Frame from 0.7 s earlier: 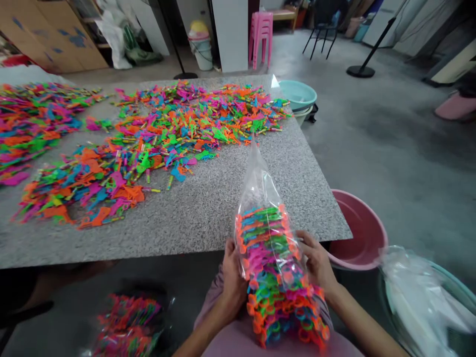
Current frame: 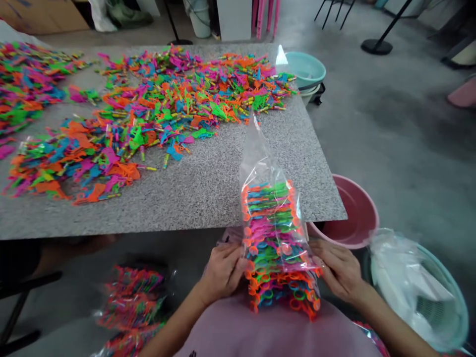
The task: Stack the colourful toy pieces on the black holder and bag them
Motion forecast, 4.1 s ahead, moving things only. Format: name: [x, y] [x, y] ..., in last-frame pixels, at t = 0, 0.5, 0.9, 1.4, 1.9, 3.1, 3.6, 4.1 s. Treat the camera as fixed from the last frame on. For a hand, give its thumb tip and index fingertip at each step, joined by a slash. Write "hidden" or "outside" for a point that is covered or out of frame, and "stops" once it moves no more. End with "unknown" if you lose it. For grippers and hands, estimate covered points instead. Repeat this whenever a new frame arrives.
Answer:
clear plastic bag: [269, 206] [275, 204] [285, 236] [251, 260] hidden hidden hidden hidden
stack of colourful toys on a holder: [277, 248] [283, 238] [292, 269] [252, 266] hidden hidden hidden hidden
black slotted holder: hidden hidden hidden hidden hidden hidden [324, 205] [379, 202]
left hand: [242, 257]/[245, 263] [239, 242]/[244, 234] [239, 282]/[244, 283] [156, 196]/[166, 217] unknown
right hand: [319, 260]/[305, 259] [321, 246]/[320, 256] [345, 286]/[354, 310] [305, 163]/[351, 213] unknown

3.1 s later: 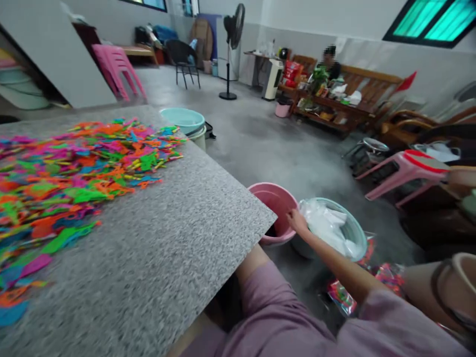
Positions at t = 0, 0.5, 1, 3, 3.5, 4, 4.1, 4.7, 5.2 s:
black slotted holder: hidden [267, 215] [290, 194] hidden hidden [179, 276] [179, 276] [203, 268] [208, 262]
heap of colourful toy guns: [74, 169] [74, 169] [74, 169] [73, 221] [61, 231] [46, 233] [30, 237] [21, 241] [21, 241]
right hand: [281, 217]/[282, 221] [263, 224]/[266, 223] [299, 200]/[295, 201] [101, 192]/[112, 186] [45, 172]/[77, 167] [65, 183]/[87, 176] [84, 182]/[101, 172] [186, 219]/[185, 201] [201, 221]/[204, 224]

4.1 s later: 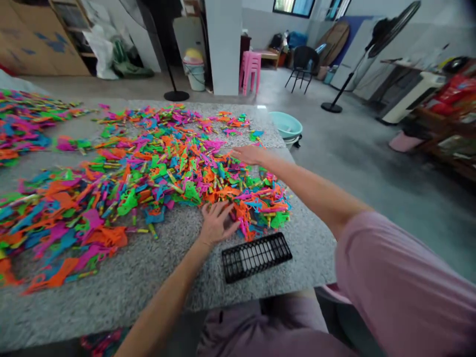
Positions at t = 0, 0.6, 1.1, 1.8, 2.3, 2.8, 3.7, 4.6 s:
black slotted holder: [257, 257] [273, 265] [280, 263] stops
orange and blue toy guns: hidden hidden [282, 231] [266, 268] [271, 261] [286, 262] [267, 259] [255, 273]
left hand: [239, 224]/[235, 207] [252, 278]/[246, 257] [249, 271]/[240, 255] [248, 277]/[242, 261] [267, 272]/[263, 256] [285, 322]/[278, 288] [292, 330]/[284, 290] [263, 327]/[266, 308]
right hand: [230, 158]/[234, 152] [271, 215]/[274, 200] [289, 228]/[287, 230] [268, 252]/[280, 256] [273, 292]/[277, 290] [270, 282]/[273, 277] [252, 276]/[255, 275] [265, 269]/[259, 261]

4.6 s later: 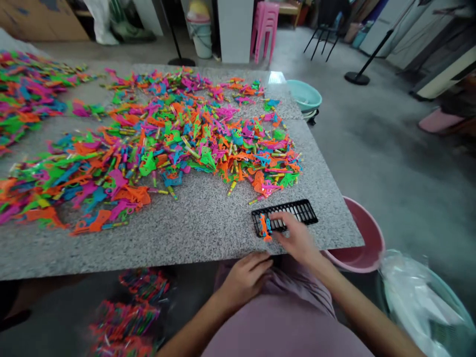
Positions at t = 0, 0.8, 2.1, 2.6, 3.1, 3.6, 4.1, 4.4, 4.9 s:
pink and orange toy guns: [269, 187] [287, 199] [267, 218] [270, 222] [271, 219] [271, 217] [272, 214] stops
orange toy gun: [258, 181] [258, 181] [258, 181] [258, 181] [250, 191] [296, 227] [274, 229] [269, 237] [259, 231]
left hand: [272, 269]/[275, 256] [260, 242]/[265, 237] [263, 237]/[264, 238] [260, 235]/[266, 229] [272, 221]/[280, 217] [273, 223]/[277, 204] [275, 222]/[274, 198] [273, 217]/[269, 194] [274, 217]/[266, 191]
right hand: [275, 226]/[269, 219] [294, 214]/[298, 211] [262, 215]/[258, 212] [269, 191]/[267, 186] [242, 183]/[244, 188] [282, 226]/[280, 218] [274, 237]/[273, 238] [276, 237]/[269, 239] [270, 233]/[262, 232]

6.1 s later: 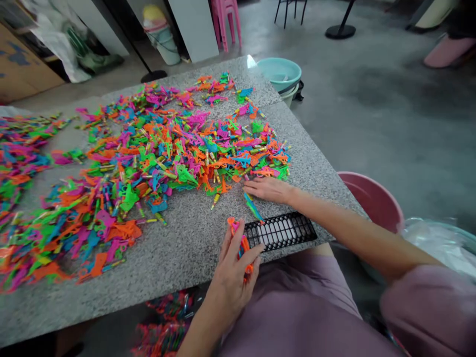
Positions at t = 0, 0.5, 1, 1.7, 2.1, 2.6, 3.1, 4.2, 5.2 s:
pink and orange toy guns: [235, 229] [226, 234] [229, 231] [231, 227] [228, 225] [225, 233] [226, 230] stops
green and blue toy guns: [253, 208] [253, 208] [252, 229] [238, 226] [235, 224] [232, 230] [232, 227] [229, 223] [231, 221]
green toy gun: hidden hidden [278, 178] [278, 178] [278, 178] [278, 178] [292, 187] [243, 239] [246, 249]
left hand: [253, 261]/[263, 247] [245, 265]/[255, 249] [247, 261]/[258, 246] [245, 258]/[254, 243] [247, 258]/[256, 242] [246, 263]/[255, 247] [246, 264]/[256, 249] [248, 256]/[235, 226] [247, 259]/[243, 228]
right hand: [254, 189]/[247, 189] [247, 197]/[242, 201] [241, 230]/[239, 225] [245, 220]/[238, 215] [291, 170]/[283, 172] [281, 173]/[277, 167] [283, 202]/[292, 193] [254, 251]/[245, 245] [251, 255]/[239, 248]

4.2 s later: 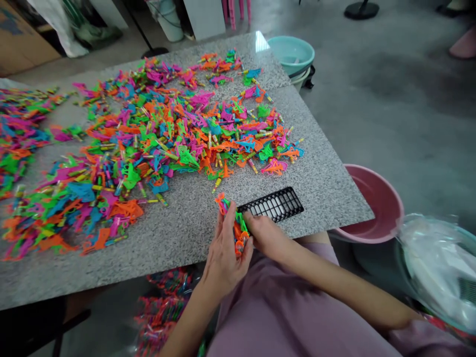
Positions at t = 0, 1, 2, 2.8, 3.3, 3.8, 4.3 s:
green toy gun: [242, 223] [244, 232] [236, 232] [234, 230] [238, 226] [238, 230] hidden
pink and orange toy guns: [275, 168] [275, 168] [272, 187] [232, 209] [233, 206] [233, 204] [227, 202]
orange and blue toy guns: [294, 153] [294, 153] [294, 153] [294, 153] [308, 157] [262, 223] [245, 227]
left hand: [247, 238]/[235, 208] [245, 241]/[243, 211] [242, 242]/[243, 230] [240, 238]/[239, 221] [242, 236]/[253, 222] [244, 241]/[245, 238] [244, 241]/[246, 236]
right hand: [252, 236]/[244, 229] [249, 239]/[238, 232] [277, 185]/[273, 185] [270, 179]/[259, 171] [305, 169]/[303, 167] [252, 231]/[252, 227] [248, 233]/[244, 232]

